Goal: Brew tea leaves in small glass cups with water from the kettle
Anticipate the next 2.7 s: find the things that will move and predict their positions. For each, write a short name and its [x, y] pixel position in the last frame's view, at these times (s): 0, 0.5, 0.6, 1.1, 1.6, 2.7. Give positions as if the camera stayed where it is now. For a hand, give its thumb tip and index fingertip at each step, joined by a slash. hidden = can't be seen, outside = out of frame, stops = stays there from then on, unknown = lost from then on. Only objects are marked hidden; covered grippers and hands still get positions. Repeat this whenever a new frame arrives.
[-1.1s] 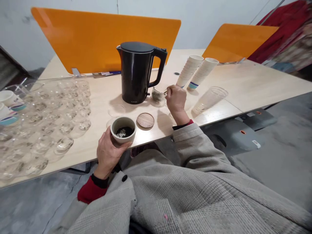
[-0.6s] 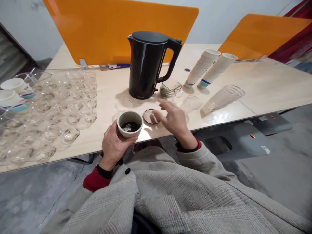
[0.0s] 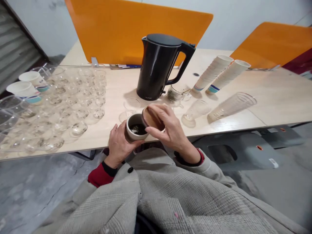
beige ceramic tea canister: [136, 129] [133, 132] [133, 132] [156, 107] [126, 84] [124, 90]
round wooden lid: [153, 118] [137, 126] [137, 125] [168, 98] [128, 73] [124, 81]
left hand: [144, 139]/[129, 120] [142, 138]/[130, 120] [142, 138]/[130, 120] [126, 132]/[126, 126] stops
right hand: [145, 128]/[146, 106] [129, 135]/[127, 114] [128, 137]/[127, 114] [154, 109]/[161, 81] [122, 82]/[124, 63] [119, 90]/[122, 77]

